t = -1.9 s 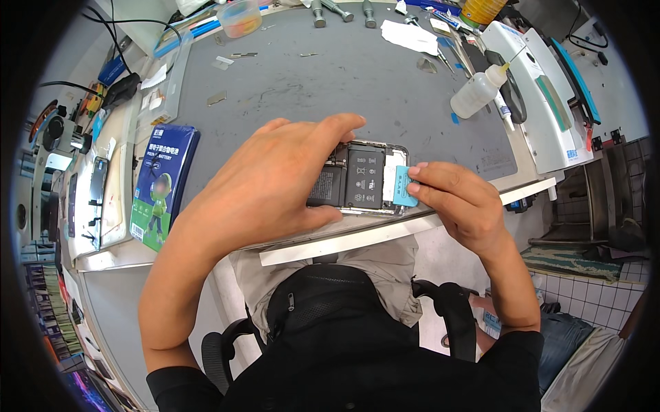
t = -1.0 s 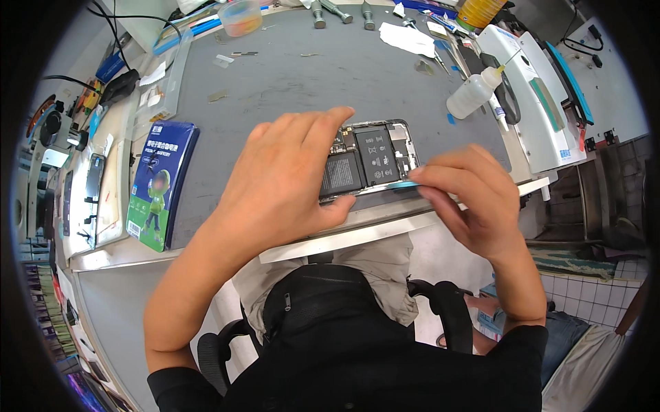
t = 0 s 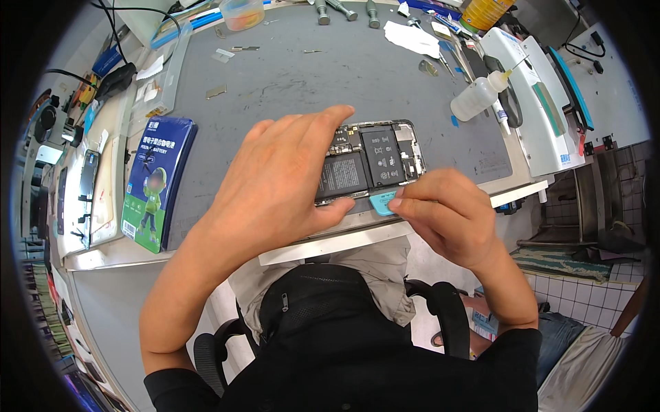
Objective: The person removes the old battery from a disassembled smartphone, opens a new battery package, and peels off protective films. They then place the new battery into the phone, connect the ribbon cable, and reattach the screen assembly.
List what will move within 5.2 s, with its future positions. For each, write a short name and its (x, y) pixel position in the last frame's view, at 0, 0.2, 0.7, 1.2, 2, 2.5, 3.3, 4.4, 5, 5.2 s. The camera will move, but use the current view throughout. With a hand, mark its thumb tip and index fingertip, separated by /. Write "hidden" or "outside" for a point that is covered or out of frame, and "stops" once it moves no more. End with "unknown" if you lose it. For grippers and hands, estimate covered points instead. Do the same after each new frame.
old black L-shaped battery with white print: (363, 168) (363, 168) (363, 168) (363, 168) (375, 163) (366, 163) (358, 155) (393, 88) (366, 61) (367, 64)
light-blue pry card: (384, 202) (382, 205) (380, 205) (378, 203) hidden hidden hidden (458, 167) stops
left hand: (331, 198)/(349, 110) (330, 198)/(348, 109) (337, 196)/(351, 118) (339, 189)/(362, 120) (343, 184)/(367, 120) (345, 184)/(366, 121) (335, 188)/(348, 113) (323, 201)/(308, 106) (329, 199)/(312, 115) (332, 197)/(315, 116)
right hand: (402, 214)/(398, 201) (402, 220)/(395, 207) (397, 229)/(391, 212) (397, 229)/(392, 208) (409, 184)/(404, 146) (399, 182)/(382, 150) (386, 177)/(370, 160) (442, 97)/(446, 77) (397, 69)/(398, 62) (399, 77)/(401, 68)

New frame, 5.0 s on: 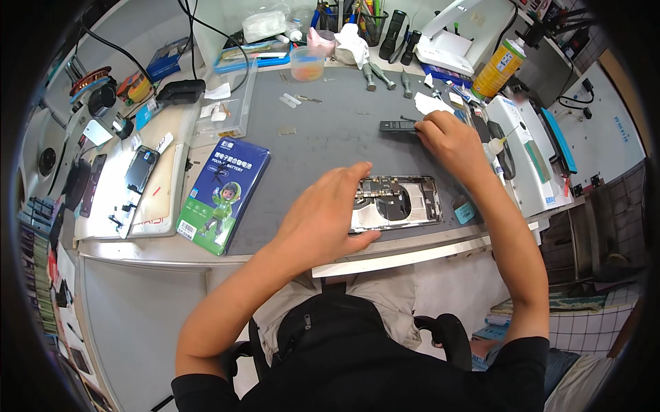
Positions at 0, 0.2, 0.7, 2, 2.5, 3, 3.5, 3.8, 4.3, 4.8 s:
old black L-shaped battery with white print: (402, 127) (403, 129) (344, 89) (208, 119) stops
blue and green battery tin: (223, 195) (223, 195) (223, 195) (223, 195) (232, 170) (212, 173) (195, 214) (163, 191) (178, 187) (183, 188)
left hand: (367, 231)/(365, 165) (370, 229)/(368, 166) (383, 227)/(376, 169) (260, 203)/(219, 149) (242, 217)/(197, 143) (236, 202)/(167, 161) (235, 212)/(144, 195) (180, 196)/(133, 178) (179, 191)/(151, 172) (188, 195)/(163, 173)
right hand: (423, 134)/(424, 129) (423, 140)/(425, 133) (375, 86)/(372, 77) (283, 119)/(277, 113) (290, 177)/(286, 142) (233, 159)/(227, 139) (251, 239)/(235, 209) (432, 217)/(428, 192) (465, 219)/(459, 196) (428, 125)/(427, 124)

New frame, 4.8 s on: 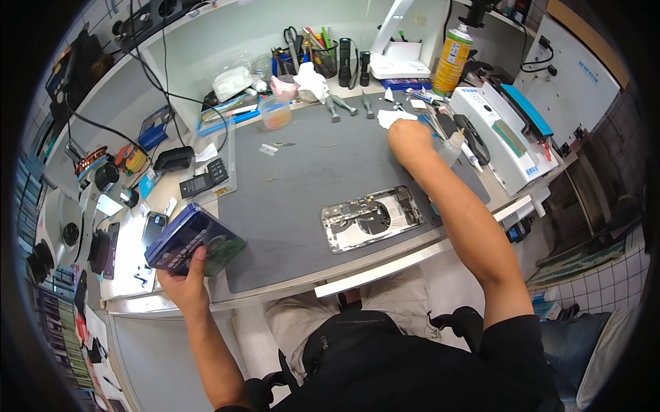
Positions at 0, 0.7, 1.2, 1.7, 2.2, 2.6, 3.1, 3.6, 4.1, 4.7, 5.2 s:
blue and green battery tin: (194, 243) (211, 233) (231, 222) (223, 233) (212, 244) (224, 232) (221, 231) (209, 237) (197, 247) (212, 229) (167, 319)
small dark pick blade: hidden hidden (390, 126) (156, 239) (146, 258) (273, 173) (349, 157) (402, 149) stops
clear shrink wrap: hidden hidden hidden hidden hidden hidden hidden (206, 219) (197, 247) (235, 263) (234, 178)
left hand: (200, 248)/(174, 233) (219, 242)/(194, 223) (236, 234)/(212, 205) (232, 240)/(217, 218) (232, 243)/(218, 225) (228, 238)/(216, 224) (223, 234)/(209, 217) (225, 232)/(211, 213) (169, 244)/(175, 194) (204, 218)/(200, 199) (120, 338)/(122, 310)
right hand: (397, 137)/(397, 136) (417, 145)/(411, 134) (396, 126)/(393, 121) (179, 227)/(170, 218) (170, 244)/(162, 235) (288, 166)/(285, 158) (360, 142)/(354, 134) (222, 215)/(211, 209) (220, 242)/(211, 227) (255, 254)/(253, 247) (267, 181)/(271, 170)

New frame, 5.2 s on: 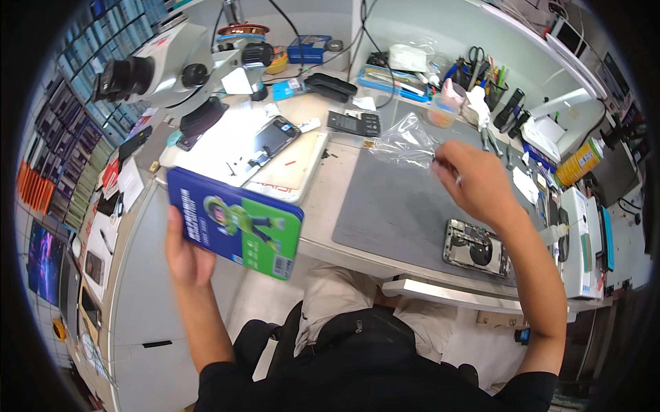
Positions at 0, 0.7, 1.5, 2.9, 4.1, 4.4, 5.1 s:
blue and green battery tin: (235, 222) (257, 246) (412, 182) (388, 206) (390, 195) (387, 198) (375, 207)
clear shrink wrap: (404, 144) (236, 190) (115, 199) hidden hidden hidden hidden
left hand: (166, 210)/(189, 184) (204, 232)/(227, 208) (116, 201)/(110, 196) (351, 223)/(376, 175) (353, 224)/(366, 182) (358, 227)/(373, 167) (345, 225)/(334, 150)
right hand: (433, 168)/(442, 162) (284, 222)/(271, 192) (441, 205)/(442, 190) (408, 227)/(384, 175) (395, 216)/(385, 181) (391, 221)/(396, 183) (337, 166)/(346, 163)

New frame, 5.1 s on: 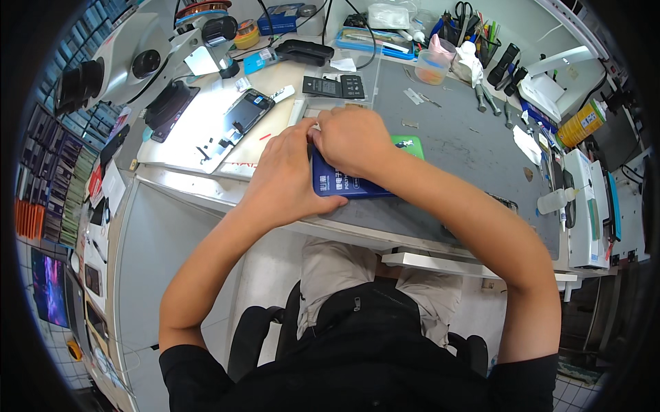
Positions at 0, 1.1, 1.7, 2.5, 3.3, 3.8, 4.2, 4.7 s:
blue and green battery tin: (363, 175) (379, 174) (412, 174) (414, 178) (395, 172) (380, 172) stops
new black battery with blue sticker: hidden (383, 173) (383, 173) (370, 176) (338, 119) (292, 104) (349, 144) (383, 160)
clear plastic battery sleeve: hidden (371, 171) (378, 169) (364, 174) (334, 115) (290, 100) (347, 139) (377, 160)
left hand: (333, 198)/(311, 117) (337, 201)/(321, 133) (344, 192)/(349, 144) (327, 194)/(343, 144) (288, 146)/(299, 97) (254, 148)/(253, 85) (344, 106)/(341, 75) (381, 103)/(388, 102)
right hand: (318, 135)/(328, 130) (432, 54)/(430, 106) (428, 45)/(420, 86) (417, 43)/(397, 79) (420, 53)/(415, 97) (356, 78)/(343, 85) (379, 100)/(371, 112) (408, 108)/(427, 117)

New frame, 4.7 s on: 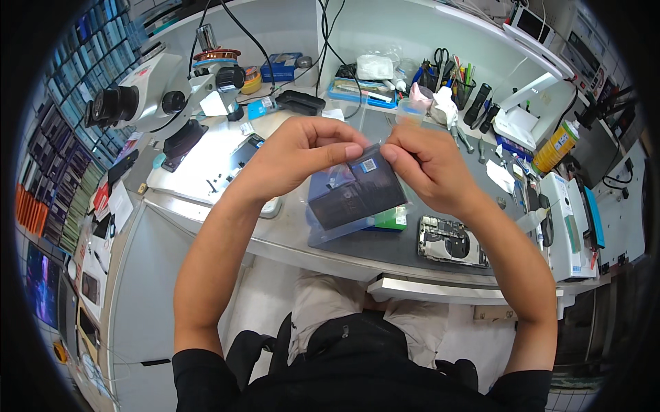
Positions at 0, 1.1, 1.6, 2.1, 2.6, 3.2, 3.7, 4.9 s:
blue and green battery tin: (379, 217) (379, 217) (379, 217) (379, 217) (379, 217) (379, 217) (379, 217) (374, 203)
new black battery with blue sticker: (358, 196) (343, 201) (340, 177) (327, 158) (350, 158) (364, 170) (407, 147) (487, 253)
clear plastic battery sleeve: (354, 196) (339, 204) (338, 182) (325, 158) (345, 161) (353, 179) (356, 142) (368, 178)
left hand: (356, 151)/(363, 150) (365, 154)/(358, 160) (357, 135)/(353, 138) (334, 111)/(336, 112) (351, 120)/(349, 117) (349, 131)/(350, 118) (317, 144)/(313, 143) (396, 254)/(408, 222)
right hand: (377, 155)/(393, 161) (376, 158)/(381, 155) (378, 185)/(380, 172) (390, 234)/(394, 220) (377, 149)/(379, 142) (388, 150)/(392, 154) (440, 141)/(441, 148) (512, 250)/(508, 253)

